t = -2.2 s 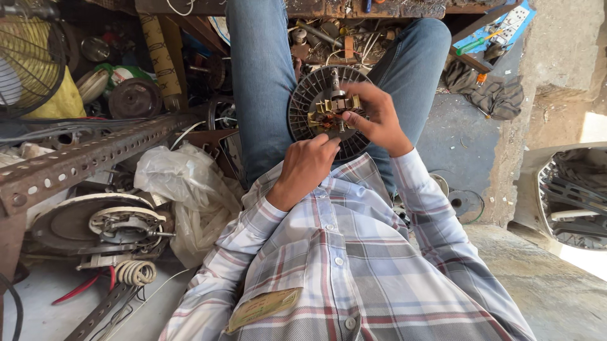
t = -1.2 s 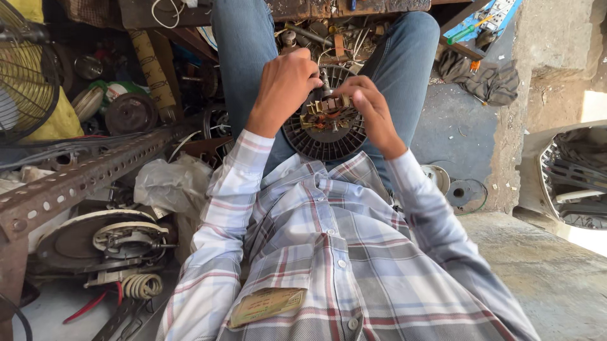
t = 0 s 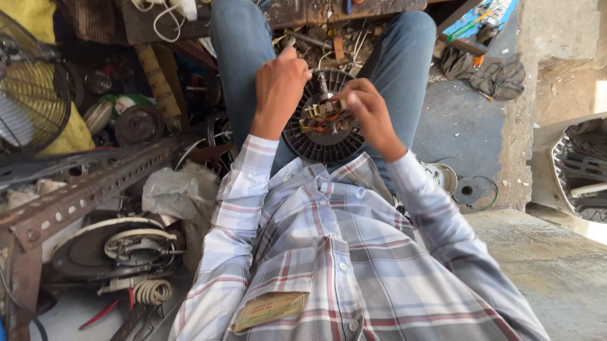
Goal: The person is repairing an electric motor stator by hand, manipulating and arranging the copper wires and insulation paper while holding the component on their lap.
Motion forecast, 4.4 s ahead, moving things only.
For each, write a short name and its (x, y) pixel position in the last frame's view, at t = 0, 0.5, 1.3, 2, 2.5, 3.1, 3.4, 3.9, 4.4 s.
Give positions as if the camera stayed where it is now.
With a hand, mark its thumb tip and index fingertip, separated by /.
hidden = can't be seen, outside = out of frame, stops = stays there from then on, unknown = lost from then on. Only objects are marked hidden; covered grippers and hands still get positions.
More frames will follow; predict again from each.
thin copper winding wire: (312, 78) (334, 145) (327, 146) (310, 99) (326, 73) (343, 92) (323, 90) (329, 146) (330, 90)
left hand: (313, 73)/(300, 78) (333, 153)/(332, 147) (328, 159)/(323, 152) (319, 150)/(316, 139) (337, 178)/(330, 170) (343, 83)/(334, 82) (323, 83)/(311, 84) (331, 162)/(328, 150) (330, 84)/(320, 82)
right hand: (349, 97)/(340, 103) (341, 128)/(347, 109) (327, 135)/(323, 129) (318, 96)/(313, 93) (333, 69)/(328, 56) (341, 125)/(340, 124) (353, 93)/(336, 98) (340, 142)/(337, 133) (349, 117)/(351, 119)

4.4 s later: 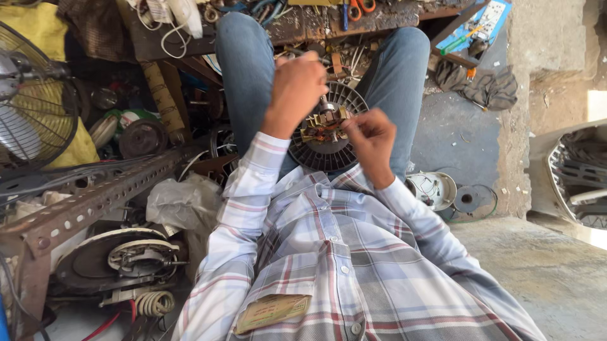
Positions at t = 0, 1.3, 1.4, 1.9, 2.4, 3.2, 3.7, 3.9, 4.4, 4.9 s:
motor stator with steel shaft and copper coils: (326, 123) (326, 118) (329, 120) (326, 116) (325, 116) (324, 116) (342, 113) (326, 117) (332, 112) (347, 116)
thin copper winding wire: (328, 94) (320, 89) (315, 90) (329, 148) (357, 115) (323, 136) (340, 121) (338, 83) (330, 131) (342, 124)
left hand: (328, 88)/(319, 86) (321, 84)/(311, 85) (317, 86)/(306, 89) (331, 160)/(327, 156) (348, 112)/(341, 119) (324, 142)/(319, 137) (331, 118)/(326, 122) (334, 55)/(326, 63) (329, 132)/(316, 139) (340, 121)/(331, 128)
right hand: (347, 120)/(349, 122) (350, 104)/(343, 104) (351, 94)/(339, 103) (336, 145)/(331, 133) (344, 137)/(344, 131) (343, 94)/(334, 99) (337, 135)/(341, 129) (341, 119)/(344, 120) (354, 88)/(339, 97) (342, 137)/(345, 131)

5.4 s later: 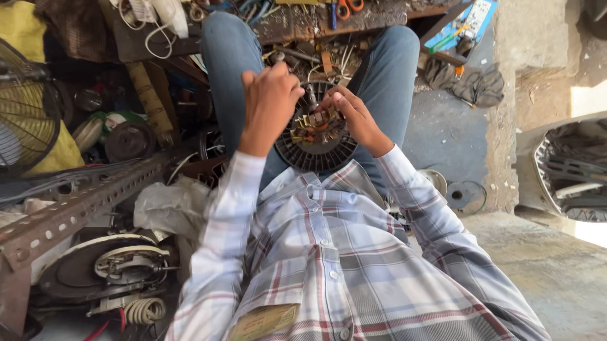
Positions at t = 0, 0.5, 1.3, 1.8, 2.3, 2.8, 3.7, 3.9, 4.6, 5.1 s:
motor stator with steel shaft and copper coils: (317, 121) (325, 119) (317, 122) (314, 124) (316, 122) (338, 113) (318, 105) (318, 110) (319, 109) (329, 117)
thin copper winding wire: (303, 93) (327, 148) (321, 145) (308, 136) (327, 145) (339, 98) (307, 82) (307, 82) (320, 138) (329, 138)
left hand: (304, 89)/(295, 90) (329, 160)/(326, 158) (323, 150)/(319, 148) (309, 137)/(304, 136) (327, 162)/(326, 150) (337, 83)/(328, 90) (309, 78)/(302, 82) (307, 81)/(302, 83) (320, 151)/(317, 140) (322, 146)/(319, 153)
right hand: (337, 95)/(326, 102) (333, 149)/(327, 136) (334, 109)/(324, 100) (323, 119)/(312, 108) (328, 106)/(329, 104) (338, 123)/(337, 120) (339, 110)/(348, 86) (334, 117)/(328, 99) (337, 117)/(337, 104) (332, 151)/(329, 139)

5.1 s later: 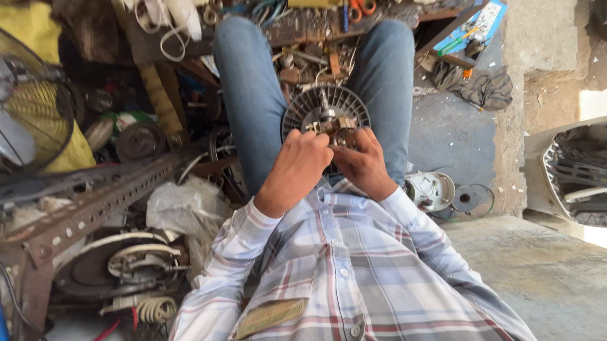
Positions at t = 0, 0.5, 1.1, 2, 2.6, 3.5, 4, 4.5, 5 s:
motor stator with steel shaft and copper coils: (332, 126) (326, 131) (329, 124) (345, 122) (331, 126) (331, 122) (342, 122) (332, 127) (329, 121)
thin copper winding wire: (332, 147) (325, 106) (335, 156) (345, 121) (306, 97) (331, 149) (343, 112) (310, 92) (328, 149)
left hand: (326, 155)/(322, 162) (324, 101)/(316, 104) (338, 165)/(334, 159) (340, 121)/(340, 118) (305, 92)/(297, 96) (332, 157)/(329, 154) (341, 107)/(332, 111) (310, 88)/(302, 91) (329, 158)/(327, 158)
right hand: (335, 159)/(332, 147) (344, 134)/(349, 135) (351, 129)/(350, 111) (340, 138)/(342, 135) (353, 100)/(340, 111) (341, 153)/(329, 141) (343, 133)/(344, 133) (353, 96)/(339, 111) (339, 155)/(334, 147)

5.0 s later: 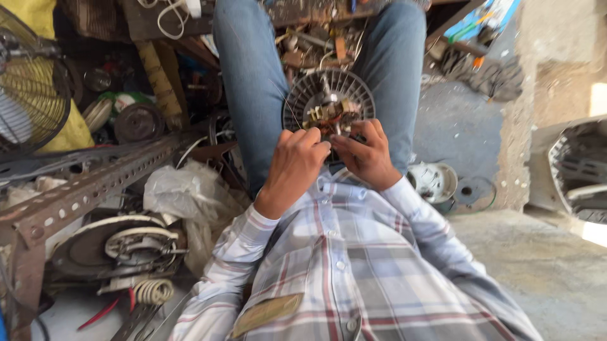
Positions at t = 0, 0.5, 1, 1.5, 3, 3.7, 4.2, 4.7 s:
motor stator with steel shaft and copper coils: (332, 113) (326, 111) (328, 109) (346, 111) (348, 111) (331, 110) (341, 108) (323, 119)
thin copper winding wire: (329, 142) (321, 86) (326, 134) (346, 98) (344, 116) (324, 118) (343, 121) (313, 89)
left hand: (329, 151)/(328, 151) (323, 82)/(316, 83) (329, 139)/(326, 135) (342, 91)/(337, 94) (335, 110)/(334, 113) (321, 118)/(315, 123) (335, 123)/(330, 131) (313, 88)/(303, 91)
right hand: (340, 148)/(336, 140) (350, 109)/(349, 102) (350, 106)/(345, 95) (342, 124)/(345, 123) (339, 132)/(342, 130) (347, 85)/(332, 103) (337, 138)/(343, 133) (343, 93)/(334, 105)

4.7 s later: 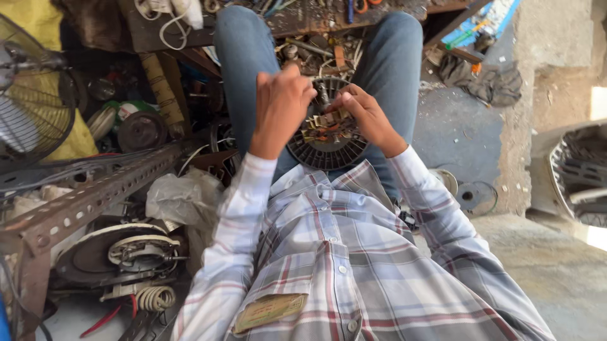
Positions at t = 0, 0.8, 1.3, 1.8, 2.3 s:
motor stator with steel shaft and copper coils: (326, 122) (342, 121) (331, 123) (332, 120) (325, 120)
thin copper winding wire: (316, 93) (347, 103) (317, 102) (334, 145) (318, 92)
left hand: (316, 92)/(306, 95) (340, 94)/(337, 98) (315, 101)/(304, 107) (330, 150)/(324, 154) (318, 90)/(310, 89)
right hand: (346, 96)/(337, 108) (339, 136)/(343, 132) (353, 95)/(339, 106) (335, 154)/(335, 146) (347, 108)/(339, 108)

